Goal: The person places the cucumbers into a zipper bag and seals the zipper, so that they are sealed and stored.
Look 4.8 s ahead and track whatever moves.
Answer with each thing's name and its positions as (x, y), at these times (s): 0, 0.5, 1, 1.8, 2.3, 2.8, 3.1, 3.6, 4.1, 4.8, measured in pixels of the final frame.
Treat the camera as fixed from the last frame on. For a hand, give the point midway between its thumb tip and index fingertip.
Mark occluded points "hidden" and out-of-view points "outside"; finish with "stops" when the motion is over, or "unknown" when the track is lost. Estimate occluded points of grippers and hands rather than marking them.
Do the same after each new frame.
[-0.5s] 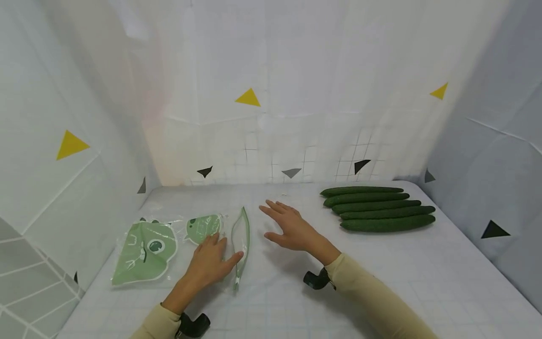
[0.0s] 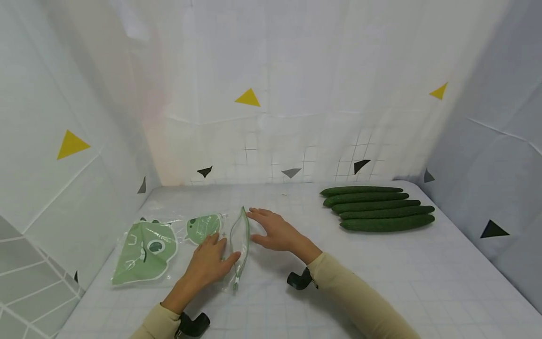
left hand: (236, 247) (236, 248) (236, 249) (234, 250) (234, 250) (232, 240) (233, 245) (224, 240) (214, 229) (215, 229)
right hand: (253, 226) (244, 241) (246, 244) (246, 244) (247, 244) (247, 244) (247, 244) (247, 243) (246, 242) (246, 238)

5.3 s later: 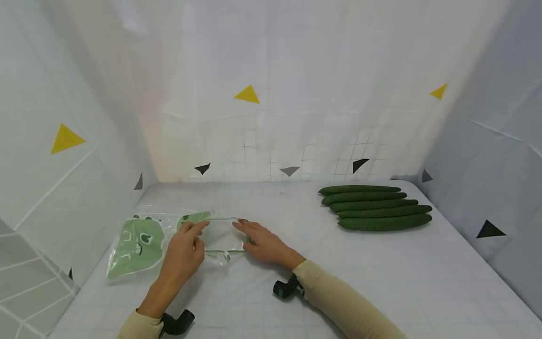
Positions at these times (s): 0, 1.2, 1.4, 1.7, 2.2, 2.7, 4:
right hand: (244, 234) (249, 231) (255, 222) (274, 216) (318, 205) (361, 197) (396, 206)

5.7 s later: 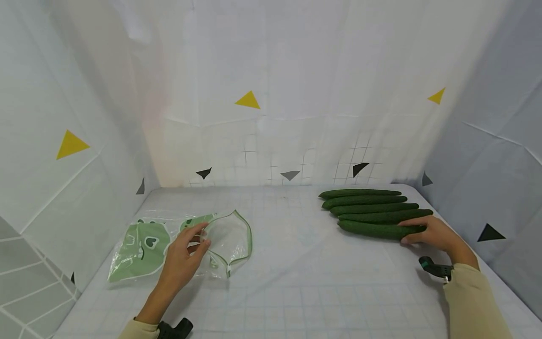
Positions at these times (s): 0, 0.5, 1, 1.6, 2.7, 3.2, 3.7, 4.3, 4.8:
long green cucumber: (384, 231) (377, 224) (368, 216) (358, 213) (336, 216) (321, 216) (305, 221) (293, 223) (283, 225)
right hand: (404, 234) (400, 228) (393, 221) (384, 218) (360, 219) (346, 219) (329, 222) (317, 225) (307, 226)

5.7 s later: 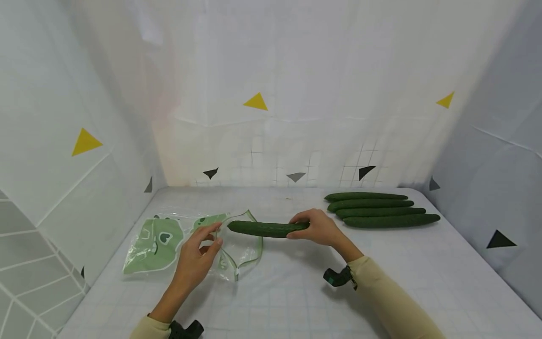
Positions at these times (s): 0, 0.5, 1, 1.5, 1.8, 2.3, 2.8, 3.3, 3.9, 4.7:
long green cucumber: (270, 230) (258, 232) (246, 229) (237, 230) (232, 231) (229, 235) (239, 236) (246, 238) (243, 235) (233, 232)
right hand: (293, 231) (283, 233) (273, 233) (264, 234) (259, 235) (256, 239) (271, 240) (280, 245) (276, 240) (262, 238)

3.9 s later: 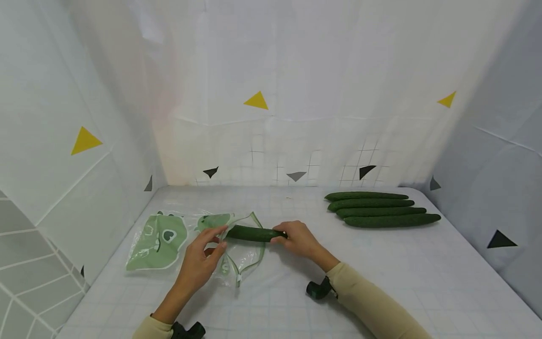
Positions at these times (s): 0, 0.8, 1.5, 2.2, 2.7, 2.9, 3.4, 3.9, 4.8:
long green cucumber: (244, 233) (234, 229) (222, 228) stops
right hand: (276, 238) (262, 236) (252, 236) (248, 236) (251, 232) (256, 230) (270, 228) (263, 242) (294, 216)

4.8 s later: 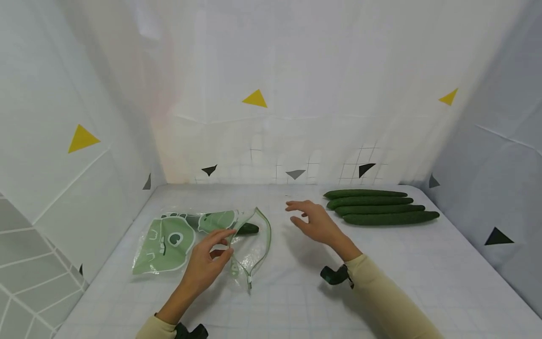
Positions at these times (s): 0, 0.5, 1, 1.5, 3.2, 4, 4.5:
long green cucumber: (391, 218) (391, 218) (391, 218) (391, 218) (391, 223) (390, 226) (364, 213)
right hand: (294, 214) (341, 187) (381, 186) (407, 195) (428, 227) (423, 232) (395, 220)

